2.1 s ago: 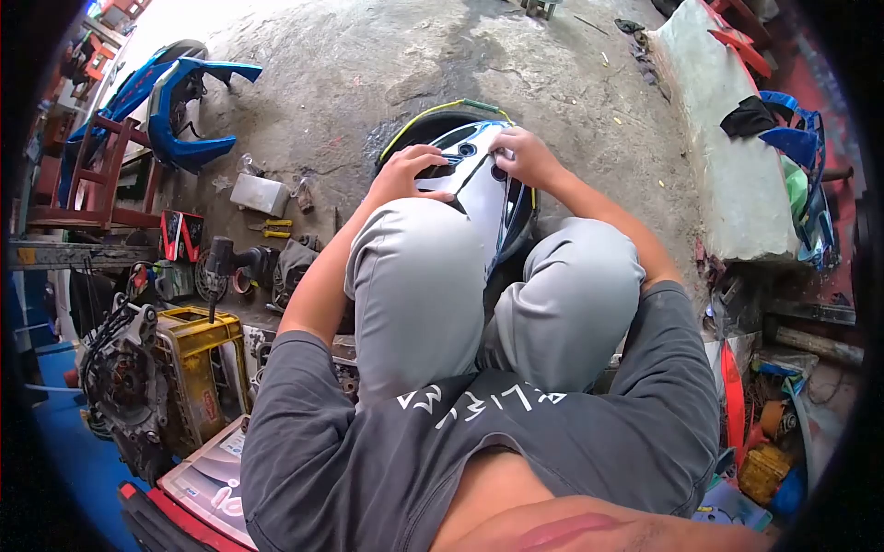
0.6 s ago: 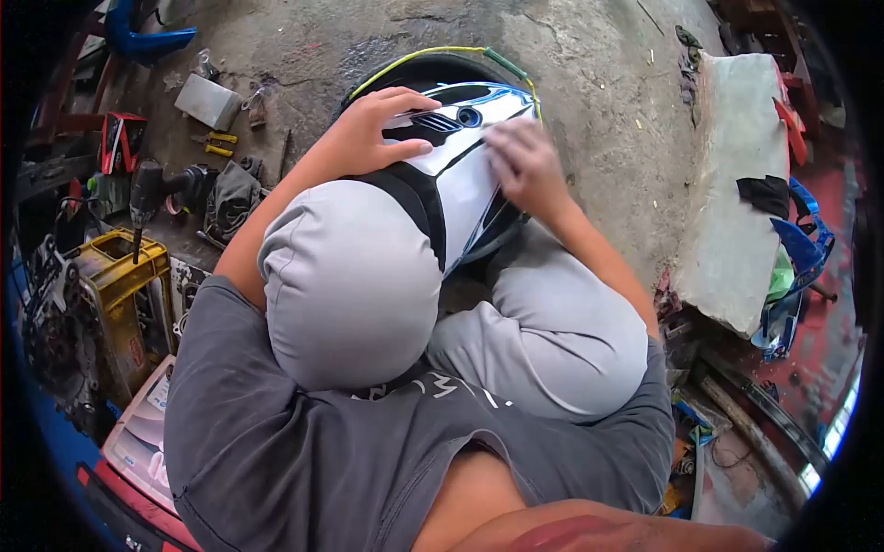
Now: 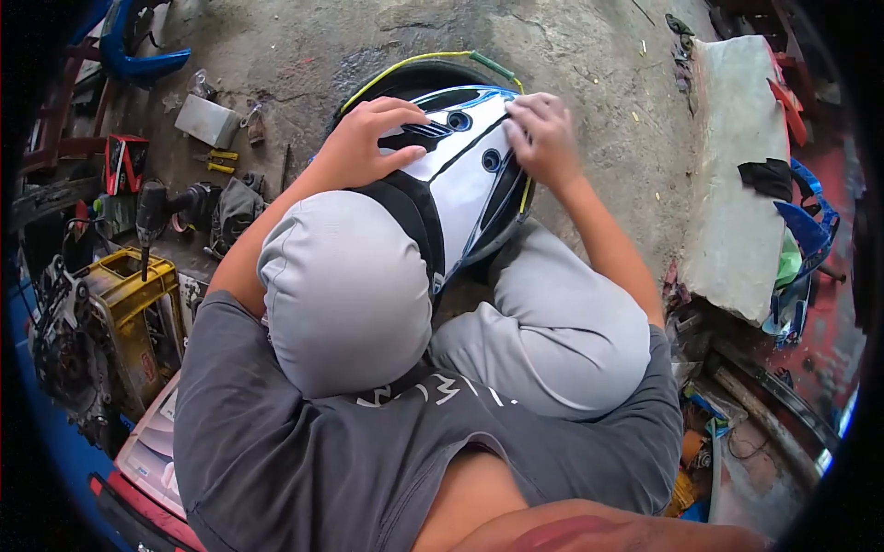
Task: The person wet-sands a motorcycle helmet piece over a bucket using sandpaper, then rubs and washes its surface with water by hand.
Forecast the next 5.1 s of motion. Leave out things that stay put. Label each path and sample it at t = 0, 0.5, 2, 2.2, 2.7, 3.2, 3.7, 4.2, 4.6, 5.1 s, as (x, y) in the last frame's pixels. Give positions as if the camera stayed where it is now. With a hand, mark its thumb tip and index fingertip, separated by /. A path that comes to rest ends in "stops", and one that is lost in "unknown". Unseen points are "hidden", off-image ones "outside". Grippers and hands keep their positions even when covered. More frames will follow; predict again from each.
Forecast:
right hand: (510, 126)/(507, 109) (489, 139)/(486, 119) (491, 128)/(501, 106) (477, 140)/(484, 116) (473, 152)/(476, 124) (479, 135)/(487, 109) (489, 131)/(496, 98) (467, 168)/(465, 124) (481, 137)/(491, 98) (474, 154)/(486, 112)

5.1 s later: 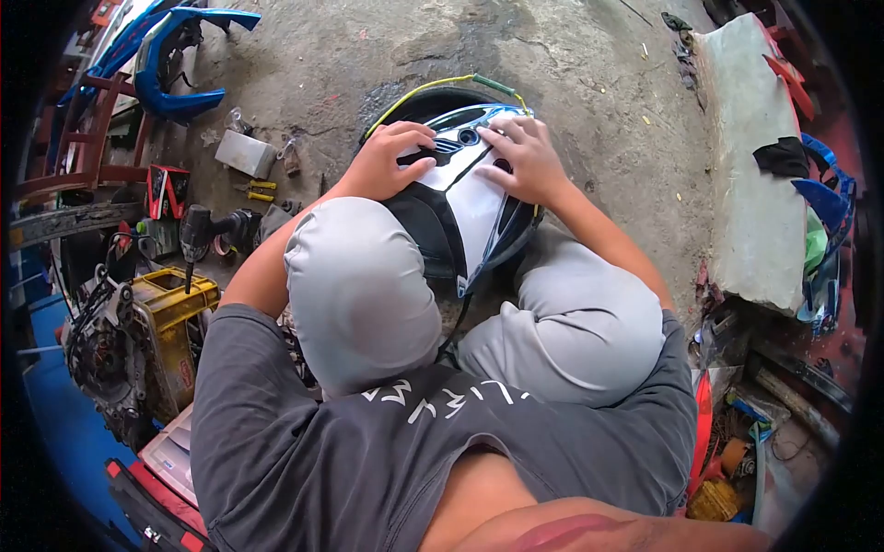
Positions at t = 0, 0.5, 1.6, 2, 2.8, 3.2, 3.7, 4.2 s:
small grey sandpaper piece: hidden hidden (518, 120) (507, 127) (503, 134) (517, 123) (499, 147) (513, 116)
right hand: (483, 165)/(491, 127) (495, 152)/(499, 125) (508, 134)/(515, 111) (501, 149)/(502, 125) (500, 154)/(502, 130) (512, 137)/(519, 119) (495, 165)/(499, 137) (501, 130)/(513, 117)

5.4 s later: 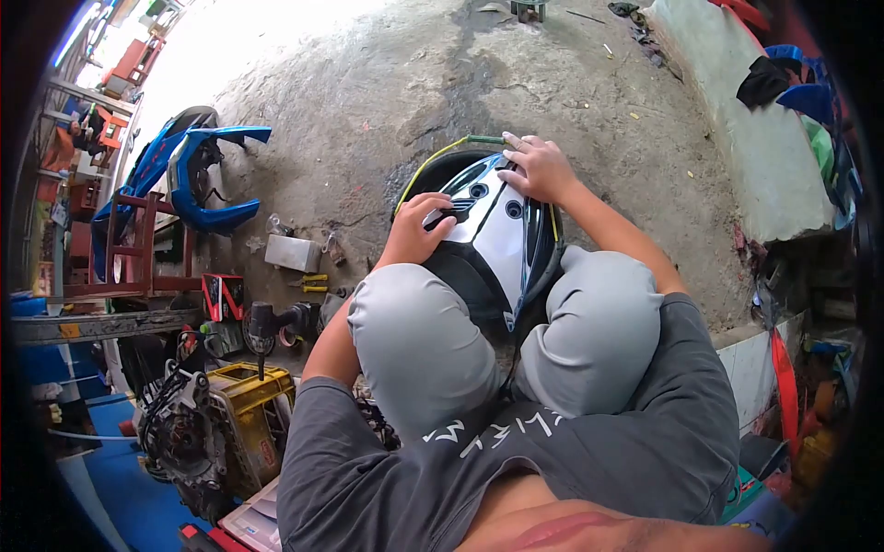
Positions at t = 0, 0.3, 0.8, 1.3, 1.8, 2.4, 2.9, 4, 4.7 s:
small grey sandpaper piece: (507, 161) (508, 182) (513, 179) (507, 172) (497, 167) (497, 166) (491, 169) (507, 183) (495, 171)
right hand: (502, 176)/(508, 156) (509, 201)/(511, 168) (517, 201)/(515, 169) (509, 194)/(508, 161) (500, 185)/(501, 157) (502, 184)/(502, 156) (494, 189)/(496, 158) (513, 196)/(504, 175) (499, 189)/(493, 166)

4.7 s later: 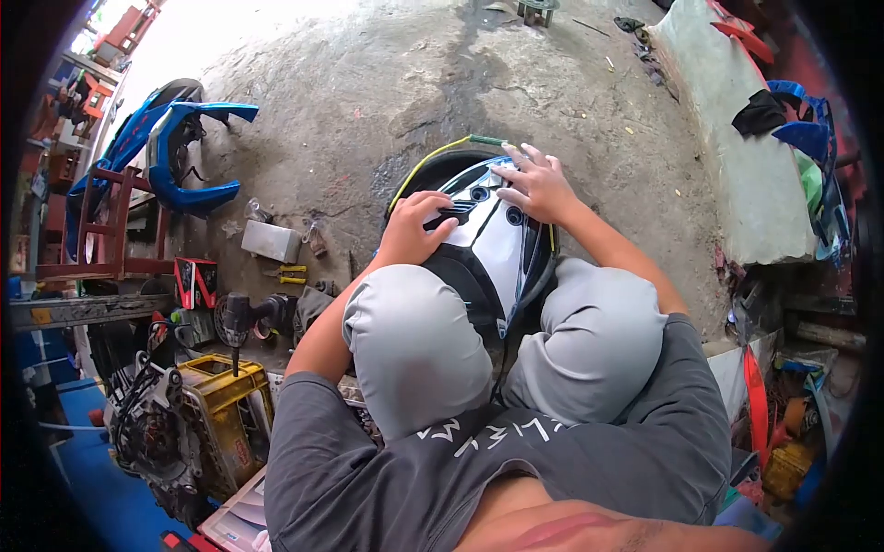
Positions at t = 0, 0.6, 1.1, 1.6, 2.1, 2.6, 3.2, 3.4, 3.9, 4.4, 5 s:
small grey sandpaper piece: (497, 175) (503, 175) (499, 196) (505, 175) (506, 173) (497, 199) (484, 187) (495, 174) (483, 192) (500, 175) (483, 198)
left hand: (453, 224)/(448, 209) (453, 224)/(448, 207) (452, 224)/(449, 207) (453, 224)/(449, 207) (455, 232)/(457, 208) (457, 246)/(458, 206) (443, 252)/(456, 209) stops
right hand: (500, 194)/(495, 170) (501, 194)/(501, 168) (508, 210)/(504, 181) (505, 194)/(500, 171) (504, 189)/(502, 167) (513, 221)/(504, 180) (492, 215)/(491, 176) (499, 201)/(504, 164) (497, 220)/(494, 181) (502, 205)/(502, 167) (495, 228)/(490, 188)

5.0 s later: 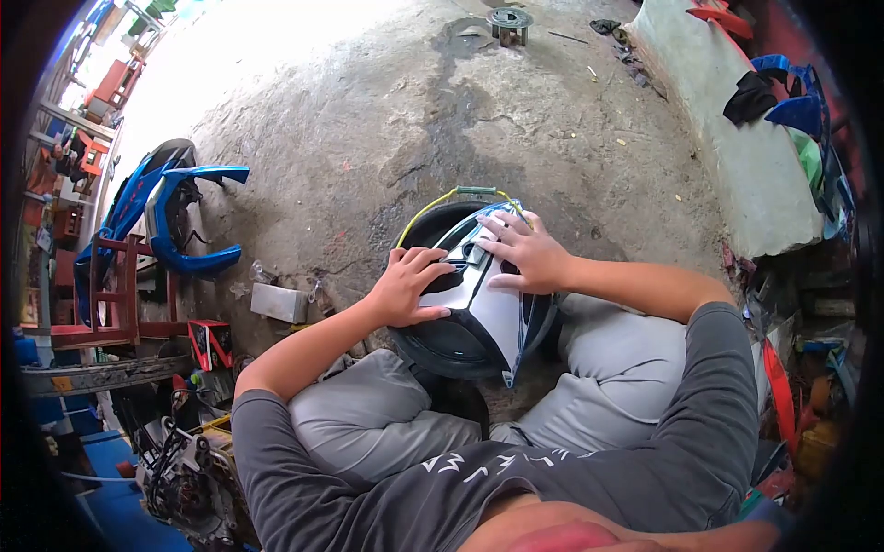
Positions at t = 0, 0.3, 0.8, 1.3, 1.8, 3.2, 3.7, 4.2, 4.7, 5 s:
small grey sandpaper piece: (475, 254) (477, 251) (494, 221) (483, 246) (489, 227) (488, 220) (473, 262) (483, 237) (488, 228) (490, 226)
right hand: (491, 284)/(481, 242) (490, 274)/(481, 236) (496, 246)/(492, 214) (493, 268)/(486, 234) (498, 248)/(495, 214) (500, 242)/(495, 212) (494, 283)/(480, 248) (499, 263)/(491, 224) (498, 271)/(495, 219) (503, 261)/(498, 219)

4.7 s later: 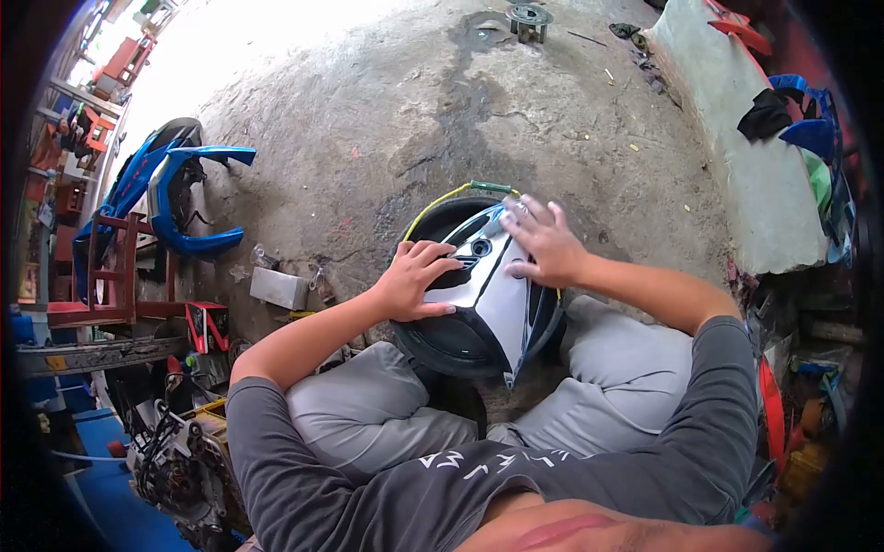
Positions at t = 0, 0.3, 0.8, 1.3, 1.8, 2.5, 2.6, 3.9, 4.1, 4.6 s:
right hand: (506, 271)/(506, 218) (512, 261)/(509, 218) (505, 257)/(504, 222) (500, 252)/(499, 218) (498, 252)/(496, 217) (514, 266)/(514, 225) (507, 256)/(507, 213) (511, 259)/(526, 209) (505, 283)/(518, 231) (516, 258)/(515, 219)

